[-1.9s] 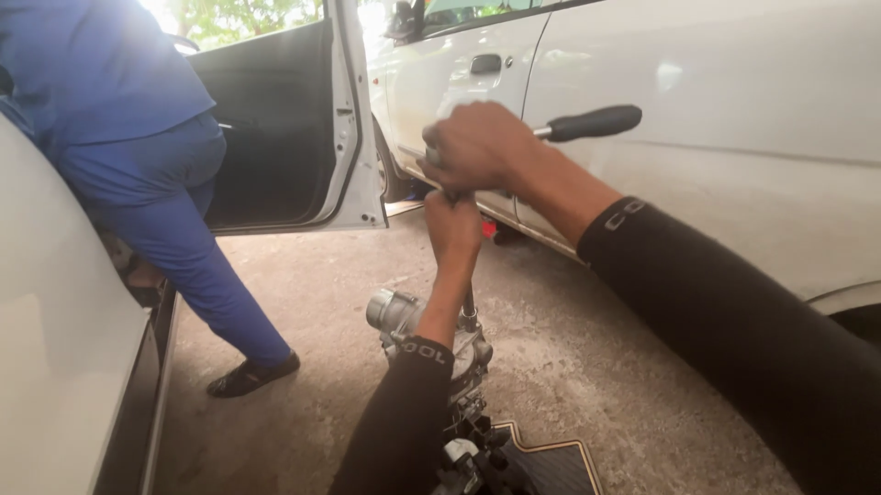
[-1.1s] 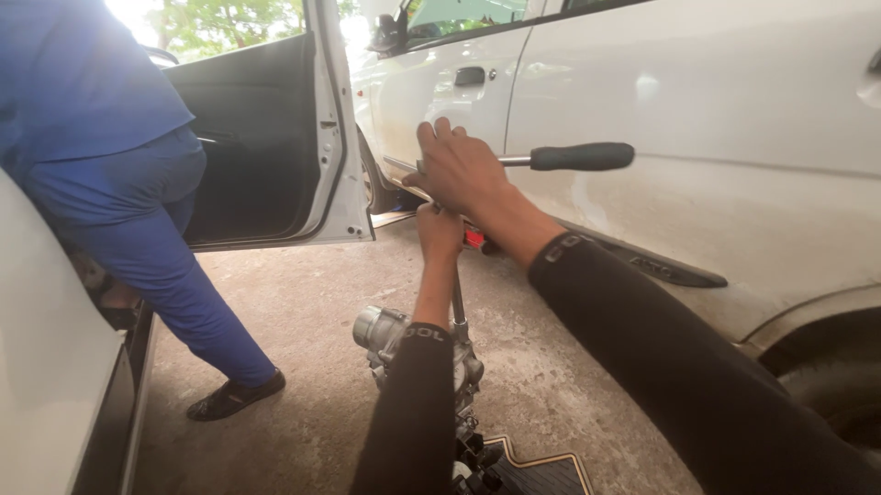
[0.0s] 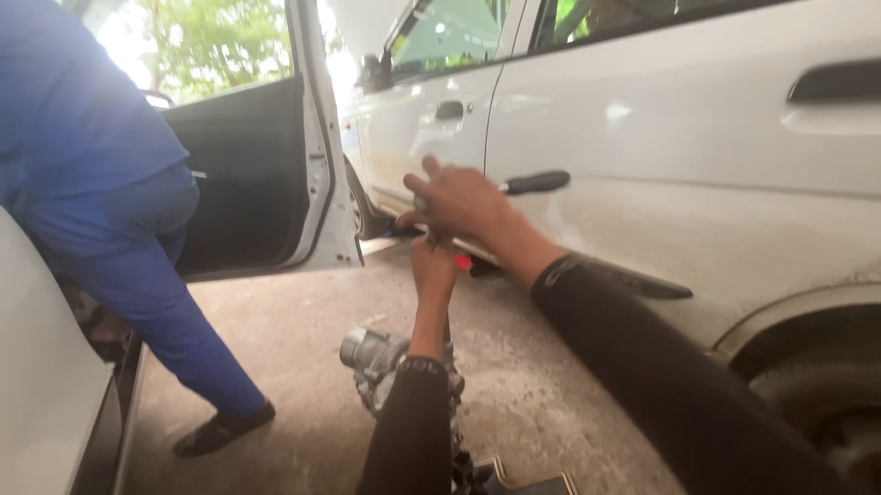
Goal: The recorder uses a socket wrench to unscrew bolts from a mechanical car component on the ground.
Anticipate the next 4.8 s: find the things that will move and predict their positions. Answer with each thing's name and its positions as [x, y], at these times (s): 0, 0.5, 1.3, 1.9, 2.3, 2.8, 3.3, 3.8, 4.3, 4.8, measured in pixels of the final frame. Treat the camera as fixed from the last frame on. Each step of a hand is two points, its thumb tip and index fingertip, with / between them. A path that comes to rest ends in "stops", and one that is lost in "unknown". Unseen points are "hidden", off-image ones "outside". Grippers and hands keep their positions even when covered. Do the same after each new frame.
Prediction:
socket wrench with black grip and long extension: [452, 197] [454, 196] [451, 198] [430, 201] [441, 199] [451, 196] [449, 190] [445, 184] [464, 190] [468, 192]
left hand: [449, 224]/[453, 233] [452, 219]/[456, 242] [444, 208]/[443, 217] [425, 214]/[422, 221] [437, 221]/[442, 214] [446, 219]/[438, 214] [451, 212]/[449, 221] [451, 209]/[455, 229] [465, 215]/[467, 237] [467, 219]/[467, 246]
right hand: [398, 226]/[415, 185] [404, 213]/[442, 187] [399, 210]/[445, 192] [389, 219]/[414, 200] [404, 226]/[425, 198] [415, 221]/[430, 191] [410, 219]/[430, 194] [415, 208]/[424, 192] [437, 209]/[441, 191] [436, 206]/[456, 201]

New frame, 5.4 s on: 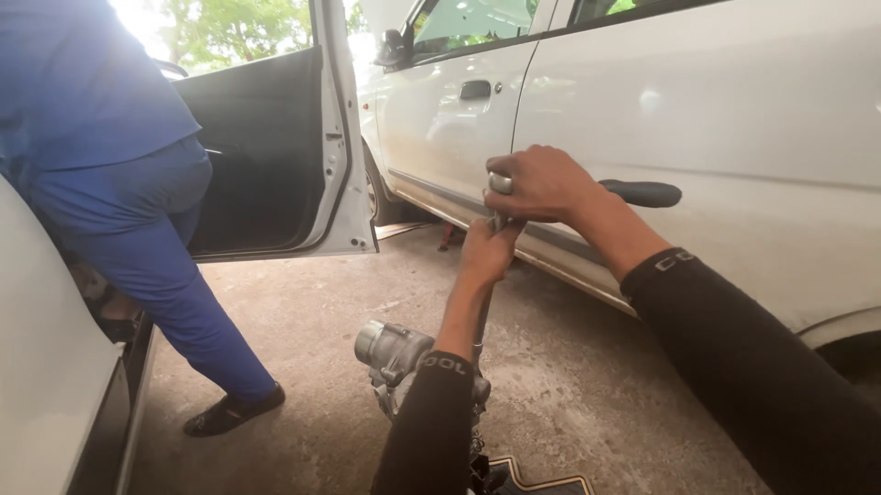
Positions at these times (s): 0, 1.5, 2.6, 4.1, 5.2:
socket wrench with black grip and long extension: [523, 184] [499, 177] [498, 182] [500, 180] [509, 177]
left hand: [520, 215]/[518, 240] [498, 213]/[493, 247] [500, 216]/[495, 254] [499, 219]/[495, 258] [509, 225]/[497, 258]
right hand: [491, 192]/[499, 181] [462, 193]/[483, 191] [466, 195]/[482, 189] [461, 195]/[478, 187] [472, 189]/[489, 182]

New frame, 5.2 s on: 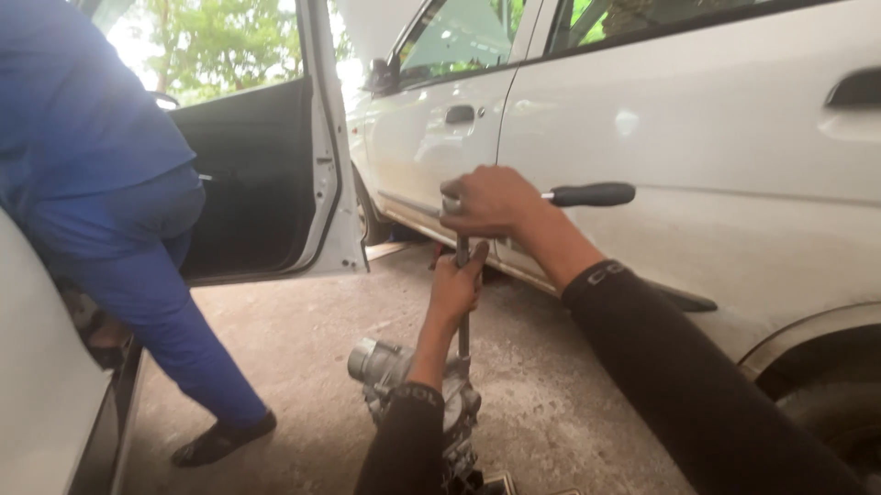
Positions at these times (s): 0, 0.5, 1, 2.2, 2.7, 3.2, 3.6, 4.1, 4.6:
socket wrench with black grip and long extension: [482, 202] [487, 204] [472, 207] [493, 211] [498, 210] [480, 207] [493, 210] [498, 209] [501, 211]
left hand: [484, 247]/[474, 279] [487, 247]/[477, 285] [476, 251]/[468, 286] [490, 254]/[479, 294] [488, 235]/[489, 250] [479, 230]/[479, 258] [485, 238]/[488, 255] [486, 235]/[491, 239] [484, 239]/[484, 248]
right hand: [446, 215]/[462, 208] [447, 217]/[466, 212] [436, 222]/[457, 218] [440, 242]/[472, 221] [445, 235]/[465, 216] [428, 239]/[466, 221] [436, 230]/[477, 220] [449, 231]/[490, 214] [450, 231]/[488, 212]

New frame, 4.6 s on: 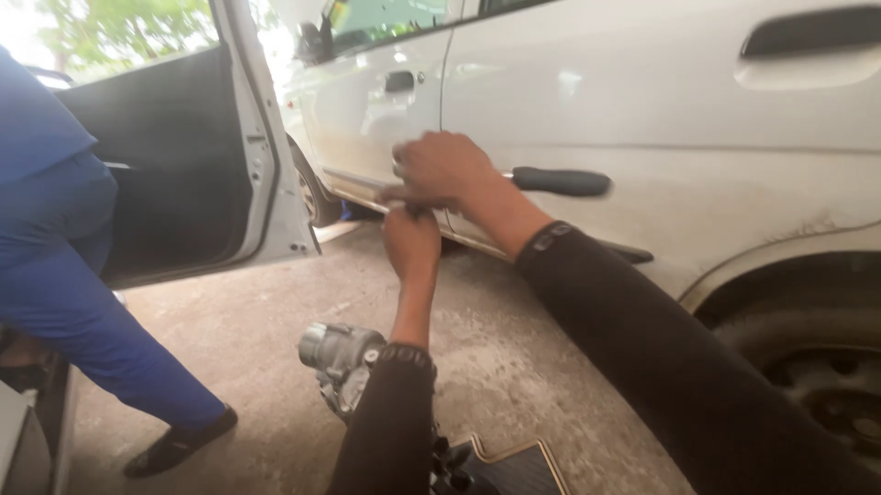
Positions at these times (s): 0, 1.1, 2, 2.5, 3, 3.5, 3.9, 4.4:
socket wrench with black grip and long extension: [435, 172] [410, 180] [425, 169] [443, 173] [419, 172] [426, 173] [420, 168] [417, 182]
left hand: [422, 202]/[423, 211] [460, 209]/[439, 196] [439, 197]/[440, 228] [444, 194]/[441, 233] [420, 226]/[417, 220] [442, 204]/[436, 241] [430, 200]/[438, 231] [441, 199]/[435, 215]
right hand: [382, 195]/[421, 174] [238, 299]/[179, 253] [460, 153]/[468, 149] [512, 251]/[509, 184] [265, 291]/[194, 277] [365, 179]/[379, 161] [485, 199]/[491, 161] [283, 371]/[257, 292]

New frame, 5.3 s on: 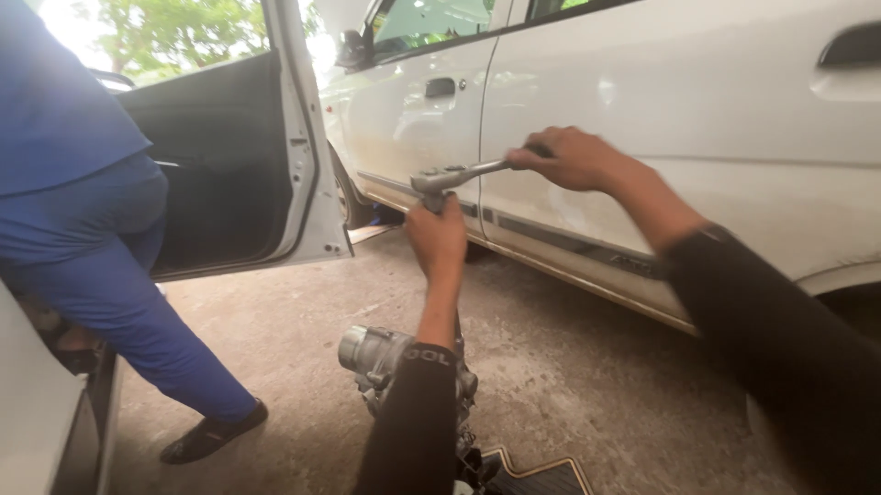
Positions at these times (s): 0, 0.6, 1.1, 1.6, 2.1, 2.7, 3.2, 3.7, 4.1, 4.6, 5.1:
socket wrench with black grip and long extension: [445, 179] [450, 184] [450, 181] [475, 183] [437, 187] [458, 180] [437, 184] [416, 206] [447, 182] [466, 181] [437, 190]
left hand: [453, 193]/[450, 204] [474, 192]/[468, 211] [472, 202]/[471, 223] [477, 200]/[474, 220] [475, 209]/[465, 206] [467, 205]/[462, 225] [460, 200]/[459, 220] [457, 210]/[456, 233] [466, 204]/[467, 229] [473, 206]/[473, 231] [468, 218]/[460, 222]
right hand: [505, 161]/[523, 162] [317, 294]/[259, 285] [396, 201]/[385, 163] [541, 261]/[551, 204] [280, 303]/[200, 274] [484, 156]/[510, 146] [409, 354]/[378, 271] [309, 196]/[289, 188] [473, 174]/[481, 152] [537, 209]/[546, 167] [351, 306]/[302, 270]

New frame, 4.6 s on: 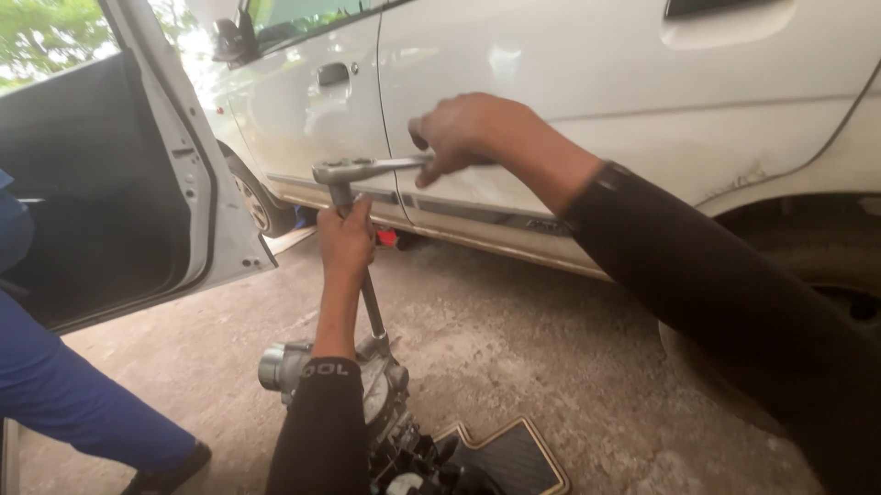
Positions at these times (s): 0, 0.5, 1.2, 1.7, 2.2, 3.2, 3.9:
socket wrench with black grip and long extension: [350, 170] [312, 187] [358, 164] [364, 167] [316, 181] [346, 170] [316, 182]
left hand: [367, 195]/[372, 222] [366, 208]/[360, 214] [381, 196]/[380, 217] [378, 192]/[382, 210] [380, 196]/[378, 194] [377, 205]/[378, 234] [366, 209]/[372, 232]
right hand: [423, 190]/[428, 144] [208, 336]/[143, 308] [326, 131]/[370, 154] [420, 243]/[418, 163] [137, 306]/[34, 284] [338, 140]/[330, 136] [245, 346]/[194, 285]

